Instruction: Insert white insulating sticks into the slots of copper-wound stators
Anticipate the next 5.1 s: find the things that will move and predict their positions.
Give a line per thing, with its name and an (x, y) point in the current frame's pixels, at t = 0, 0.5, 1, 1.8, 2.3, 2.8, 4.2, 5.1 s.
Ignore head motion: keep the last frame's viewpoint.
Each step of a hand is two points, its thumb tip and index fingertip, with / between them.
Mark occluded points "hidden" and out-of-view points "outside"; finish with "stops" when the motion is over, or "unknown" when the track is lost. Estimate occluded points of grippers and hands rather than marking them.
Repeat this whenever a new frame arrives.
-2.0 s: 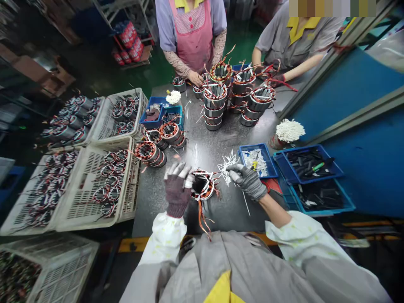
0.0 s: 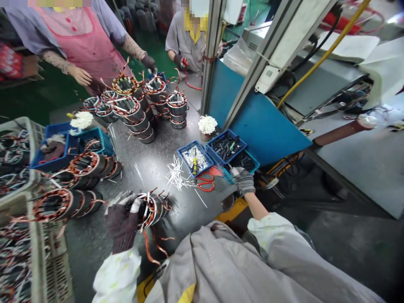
copper-wound stator: (145, 210) (147, 208) (147, 212) (148, 215) (148, 209) (151, 209) (144, 218) (123, 233)
left hand: (137, 200)/(137, 196) (141, 198)/(140, 196) (139, 204)/(139, 199) (138, 205)/(139, 200) (139, 199)/(139, 197) (140, 203)/(140, 199) (141, 202)/(138, 200) (138, 219)/(129, 217)
right hand: (229, 167)/(227, 171) (243, 160)/(241, 158) (207, 178)/(205, 178) (165, 194)/(160, 194) (234, 171)/(234, 172) unknown

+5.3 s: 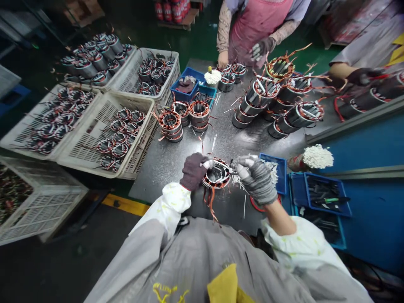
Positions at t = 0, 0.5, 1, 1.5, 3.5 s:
copper-wound stator: (217, 173) (215, 173) (214, 172) hidden (176, 161)
left hand: (208, 160)/(206, 160) (212, 177)/(204, 164) (225, 188)/(221, 184) unknown
right hand: (233, 165)/(229, 163) (232, 140)/(220, 143) (229, 140)/(220, 147) (219, 182)/(216, 179) (243, 165)/(231, 172)

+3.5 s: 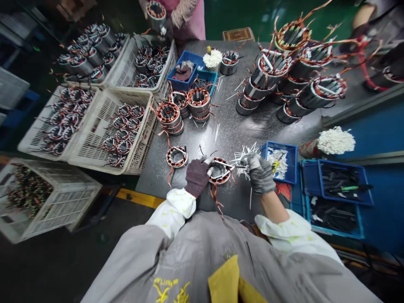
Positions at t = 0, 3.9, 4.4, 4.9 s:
copper-wound stator: (218, 171) (197, 136) stops
copper-wound stator: hidden (217, 170) (217, 172) (207, 175)
left hand: (211, 169)/(211, 160) (218, 164)/(220, 161) (218, 164)/(218, 162) (207, 167)/(208, 166)

